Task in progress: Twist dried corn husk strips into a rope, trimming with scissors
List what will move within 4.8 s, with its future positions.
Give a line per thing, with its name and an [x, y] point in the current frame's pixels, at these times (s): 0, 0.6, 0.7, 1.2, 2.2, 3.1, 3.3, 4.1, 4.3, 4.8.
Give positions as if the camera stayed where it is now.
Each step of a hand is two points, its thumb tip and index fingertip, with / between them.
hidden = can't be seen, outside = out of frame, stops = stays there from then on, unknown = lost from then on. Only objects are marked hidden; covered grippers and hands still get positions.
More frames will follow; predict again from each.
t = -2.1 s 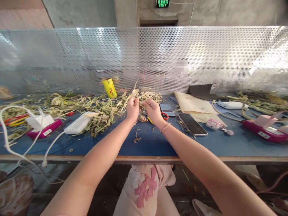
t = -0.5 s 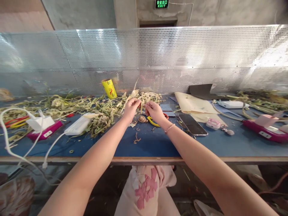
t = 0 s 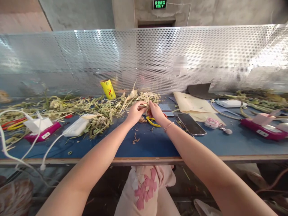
left hand: [147, 109]/[147, 104] [144, 103]/[142, 107] [145, 104]/[142, 108] [142, 104]/[141, 108] [146, 105]/[143, 109] [144, 103]/[142, 109] [145, 104]/[143, 109] [141, 100]/[139, 106] [141, 100]/[139, 105] [148, 107]/[149, 105]

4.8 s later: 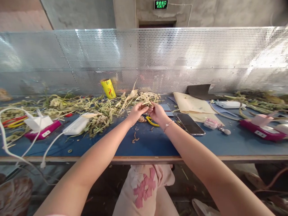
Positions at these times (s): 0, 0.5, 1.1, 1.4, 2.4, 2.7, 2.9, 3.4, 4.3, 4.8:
small twisted corn husk strip: [147, 106] [144, 107] [145, 108] [143, 107] [142, 106] [141, 108] [141, 108] [143, 107] [143, 108] [136, 108]
left hand: [148, 107]/[149, 104] [142, 105]/[143, 105] [144, 108]/[144, 106] [143, 107]/[143, 106] [142, 108]/[142, 108] [140, 113]/[144, 109] [141, 114]/[147, 108] [147, 112]/[146, 113] [147, 111]/[148, 109] [119, 105]/[119, 101]
right hand: [149, 101]/[152, 105] [149, 100]/[148, 103] [147, 101]/[147, 104] [144, 105]/[144, 102] [143, 109]/[141, 105] [143, 112]/[143, 98] [143, 112]/[142, 97] [145, 105]/[142, 105] [146, 106]/[145, 106] [150, 103]/[151, 104]

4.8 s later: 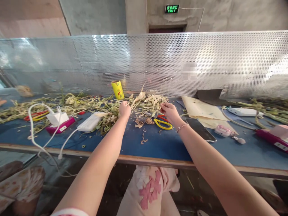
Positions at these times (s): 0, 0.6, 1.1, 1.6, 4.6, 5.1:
small twisted corn husk strip: [144, 109] [145, 114] [146, 114] [148, 114] hidden hidden
left hand: [128, 105]/[128, 102] [137, 113]/[137, 113] [135, 113]/[136, 114] [137, 113]/[137, 112] [135, 112]/[135, 111] [146, 107]/[151, 107]
right hand: [159, 104]/[160, 106] [154, 113]/[153, 116] [157, 114]/[157, 115] [163, 111]/[159, 110] unknown

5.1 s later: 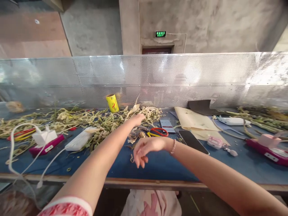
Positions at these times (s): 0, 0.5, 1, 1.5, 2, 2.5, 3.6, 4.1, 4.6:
wide pointed corn husk leaf: [135, 109] [135, 109] [135, 109] [135, 109] [135, 109] [135, 109] [122, 96] [118, 103] [118, 103]
right hand: [139, 157]/[138, 165] [147, 143]/[144, 151] [145, 142]/[142, 150] [145, 142]/[141, 150] [144, 142]/[140, 151] [143, 143]/[139, 151] [141, 144]/[138, 153] stops

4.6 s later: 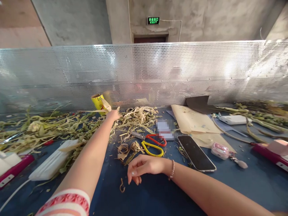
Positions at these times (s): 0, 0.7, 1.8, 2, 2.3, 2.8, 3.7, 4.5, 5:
left hand: [121, 116]/[118, 116] [120, 117]/[119, 115] [109, 111]/[111, 107] [111, 114]/[112, 111] [118, 115]/[117, 113] [125, 117]/[125, 117] [116, 109]/[116, 107] [121, 161]/[123, 153] [25, 188]/[31, 195]
right hand: [133, 176]/[131, 183] [131, 174]/[130, 180] [131, 178]/[130, 182] [130, 179]/[130, 183] [130, 180]/[130, 184] [131, 177]/[131, 184] [128, 181]/[130, 184] [142, 154]/[151, 161] [146, 138]/[152, 156]

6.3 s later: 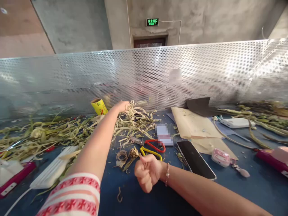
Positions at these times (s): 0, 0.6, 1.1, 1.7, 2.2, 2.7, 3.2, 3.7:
wide pointed corn husk leaf: [102, 120] [102, 120] [102, 120] [102, 120] [102, 120] [102, 103] [121, 160] [131, 165]
bunch of pale husk strips: [134, 112] [127, 118] [127, 108] [126, 118] stops
left hand: [128, 109]/[129, 107] [120, 119]/[121, 117] [127, 110]/[126, 110] [122, 115]/[121, 113] [121, 116]/[122, 116] [91, 90]/[96, 92] [127, 141]/[127, 133] [136, 148]/[134, 145]
right hand: [138, 156]/[148, 171] [137, 159]/[148, 173] [139, 160]/[146, 175] [140, 161]/[146, 176] [139, 163]/[146, 177] [137, 165]/[144, 176] [134, 155]/[138, 151] [136, 148]/[140, 149]

